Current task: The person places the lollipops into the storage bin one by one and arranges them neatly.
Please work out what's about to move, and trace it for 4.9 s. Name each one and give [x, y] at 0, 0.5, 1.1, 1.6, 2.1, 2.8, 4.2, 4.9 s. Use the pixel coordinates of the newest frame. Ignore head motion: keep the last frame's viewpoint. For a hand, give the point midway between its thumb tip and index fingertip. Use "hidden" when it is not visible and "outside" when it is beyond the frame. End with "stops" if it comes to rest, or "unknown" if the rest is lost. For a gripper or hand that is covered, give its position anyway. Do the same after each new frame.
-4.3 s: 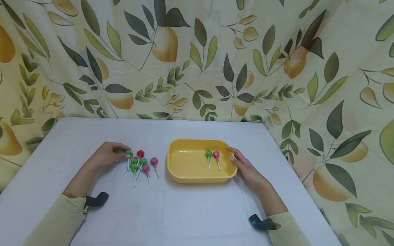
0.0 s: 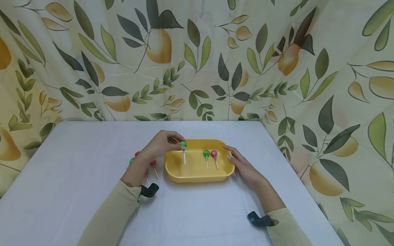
green lollipop: [183, 148] [193, 152] [200, 154] stops
left hand: [192, 146] [202, 149] [208, 151] [210, 151] [208, 152] stops

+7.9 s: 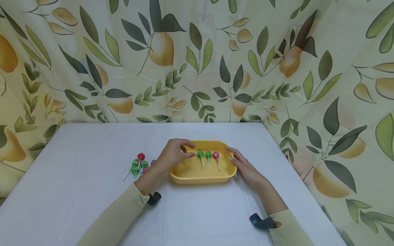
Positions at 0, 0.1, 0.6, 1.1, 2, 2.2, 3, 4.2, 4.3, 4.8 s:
left hand: [202, 151] [201, 152] [195, 153] [185, 152] [155, 153] [151, 153] [142, 157] [144, 164] stops

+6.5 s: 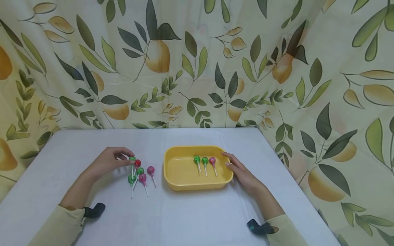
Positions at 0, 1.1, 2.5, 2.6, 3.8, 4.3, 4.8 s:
green lollipop: [132, 164] [147, 158] [163, 155] [164, 155] [179, 157] [182, 157] [186, 156]
left hand: [141, 159] [156, 154] [172, 152] [173, 152] [188, 153] [191, 153] [196, 152]

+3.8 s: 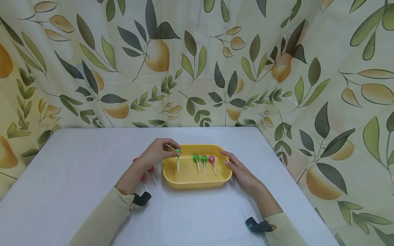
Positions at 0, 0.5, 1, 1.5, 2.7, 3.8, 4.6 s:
green lollipop: [179, 155] [182, 155] [186, 154] [189, 154] [188, 161] stops
left hand: [188, 152] [191, 151] [195, 151] [198, 151] [197, 157] stops

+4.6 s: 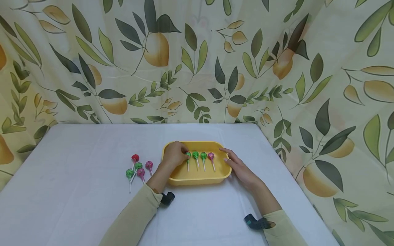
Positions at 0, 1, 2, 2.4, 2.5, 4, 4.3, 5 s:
left hand: [196, 154] [195, 151] [189, 149] [184, 149] [182, 149] [140, 156] [136, 160] [137, 168]

